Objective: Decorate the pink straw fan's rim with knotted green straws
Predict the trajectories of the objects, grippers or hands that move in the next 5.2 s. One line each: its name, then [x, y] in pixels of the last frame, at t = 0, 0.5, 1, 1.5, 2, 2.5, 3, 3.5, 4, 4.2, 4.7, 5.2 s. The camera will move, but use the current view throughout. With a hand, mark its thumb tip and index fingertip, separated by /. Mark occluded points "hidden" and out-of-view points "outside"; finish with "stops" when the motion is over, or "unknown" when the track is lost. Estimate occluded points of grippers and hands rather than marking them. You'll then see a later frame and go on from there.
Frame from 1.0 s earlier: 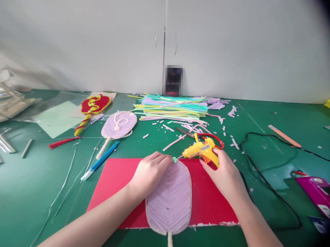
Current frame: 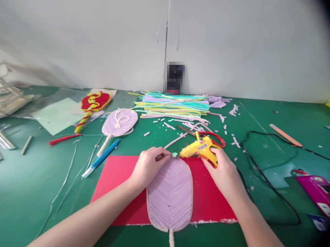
yellow hot glue gun: [202, 148] [202, 148] [201, 147] [202, 149] [209, 147] [214, 145] [216, 145] [219, 144] stops
left hand: [167, 156]/[170, 156] [167, 157]/[170, 156] [168, 157]/[171, 156] [168, 157]/[171, 157] [170, 162]/[173, 160] [170, 164]/[174, 163] [172, 165]/[175, 158] [175, 168]/[174, 163] [174, 168]/[174, 164] [173, 168]/[174, 164] [170, 162]/[175, 155] [172, 165]/[176, 161]
right hand: [205, 158]/[207, 152] [206, 158]/[207, 154] [206, 158]/[207, 153] [207, 158]/[209, 153] [208, 156]/[215, 150] [211, 155]/[220, 150] [212, 155]/[221, 150] [215, 152]/[225, 148] stops

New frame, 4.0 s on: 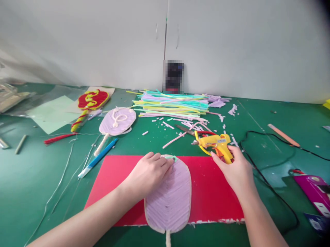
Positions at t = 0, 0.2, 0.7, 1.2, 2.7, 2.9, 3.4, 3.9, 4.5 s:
pink straw fan: [168, 195] [168, 195] [168, 195] [168, 195] [167, 200] [172, 179] [180, 176] [179, 175] [178, 174]
yellow hot glue gun: [218, 144] [218, 144] [218, 144] [218, 144] [228, 151] [229, 152] [197, 156] [189, 157] [188, 155]
knotted green straw: [173, 158] [173, 158] [172, 158] [172, 158] [155, 165] [151, 158] [156, 169] stops
left hand: [172, 168]/[172, 164] [172, 168]/[172, 164] [168, 162]/[173, 155] [171, 165]/[175, 161] [157, 173]/[170, 156] [160, 165]/[165, 145] [153, 158]/[157, 153] [156, 155]/[158, 154] [157, 154]/[158, 154]
right hand: [213, 152]/[223, 148] [213, 153]/[223, 148] [213, 153]/[223, 148] [213, 153]/[223, 148] [220, 164]/[234, 156] [221, 165]/[235, 157] [195, 170]/[205, 160] [191, 167]/[199, 160] [192, 167]/[196, 160]

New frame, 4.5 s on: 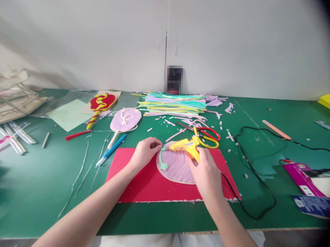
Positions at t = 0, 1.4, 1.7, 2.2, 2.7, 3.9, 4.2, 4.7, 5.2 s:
yellow hot glue gun: [187, 146] [188, 147] [188, 147] [188, 147] [190, 147] [224, 140] [231, 139] stops

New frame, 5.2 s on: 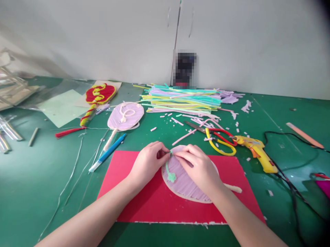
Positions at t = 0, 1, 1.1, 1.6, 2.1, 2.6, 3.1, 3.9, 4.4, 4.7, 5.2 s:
pink straw fan: [189, 176] [190, 175] [190, 175] [191, 178] [180, 153] [179, 167] [179, 168] [179, 169] [180, 170] stops
knotted green straw: [168, 166] [167, 166] [167, 166] [167, 165] [175, 125] [182, 136] [182, 137] [183, 138] [184, 138] stops
left hand: [168, 155]/[168, 155] [168, 155]/[169, 156] [168, 155]/[169, 155] [164, 143]/[165, 138] [161, 138]/[160, 131] [168, 148]/[168, 137] [169, 149]/[168, 138] [170, 149]/[169, 139] [169, 150]/[169, 139] [171, 151]/[170, 141] [171, 152]/[170, 141]
right hand: [180, 157]/[174, 155] [189, 150]/[183, 148] [193, 147]/[189, 143] [193, 149]/[191, 151] [200, 141]/[199, 141] [198, 142]/[192, 140] [196, 146]/[192, 144] [195, 147]/[193, 146] [197, 145]/[194, 147] [196, 145]/[197, 153] [194, 146]/[200, 155]

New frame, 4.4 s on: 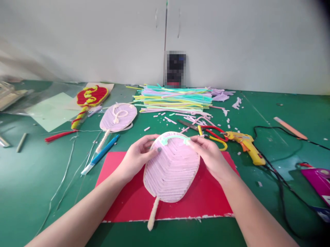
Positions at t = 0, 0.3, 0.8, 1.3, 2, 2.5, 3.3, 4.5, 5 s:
pink straw fan: [172, 167] [171, 169] [171, 169] [171, 170] [169, 172] [167, 175] [168, 176] [166, 178] [168, 180]
knotted green straw: [175, 137] [176, 138] [175, 139] [175, 140] [173, 142] [171, 144] [171, 144] [169, 145] [167, 150]
left hand: [161, 148]/[161, 138] [162, 149]/[162, 139] [163, 150]/[162, 140] [163, 150]/[163, 140] [164, 152]/[165, 142] [162, 148]/[162, 145] [162, 147]/[162, 148] [163, 147]/[159, 145] [164, 151]/[162, 148]
right hand: [188, 142]/[186, 144] [186, 142]/[188, 150] [185, 143]/[192, 152] [185, 143]/[192, 153] [184, 144]/[188, 153] [183, 146]/[181, 154] [184, 144]/[182, 153] [171, 155]/[170, 152] [171, 155]/[171, 149]

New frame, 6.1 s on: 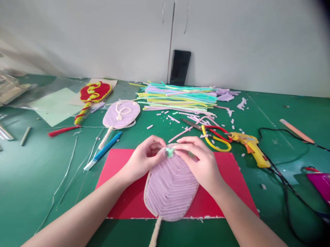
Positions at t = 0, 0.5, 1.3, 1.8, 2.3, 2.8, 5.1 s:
yellow hot glue gun: [251, 145] [251, 145] [251, 145] [251, 145] [251, 145] [251, 145] [266, 130]
knotted green straw: [171, 152] [170, 153] [170, 154] [177, 150] [177, 152] [176, 154] [171, 147]
left hand: [168, 152]/[165, 149] [169, 152]/[166, 149] [168, 152]/[166, 149] [167, 153]/[165, 150] [167, 155]/[167, 150] [163, 149]/[166, 148] [159, 152]/[160, 154]
right hand: [180, 151]/[174, 149] [176, 156]/[171, 152] [177, 156]/[170, 153] [183, 149]/[178, 145] [175, 154]/[172, 152] [173, 156]/[172, 155] [255, 142]/[267, 137]

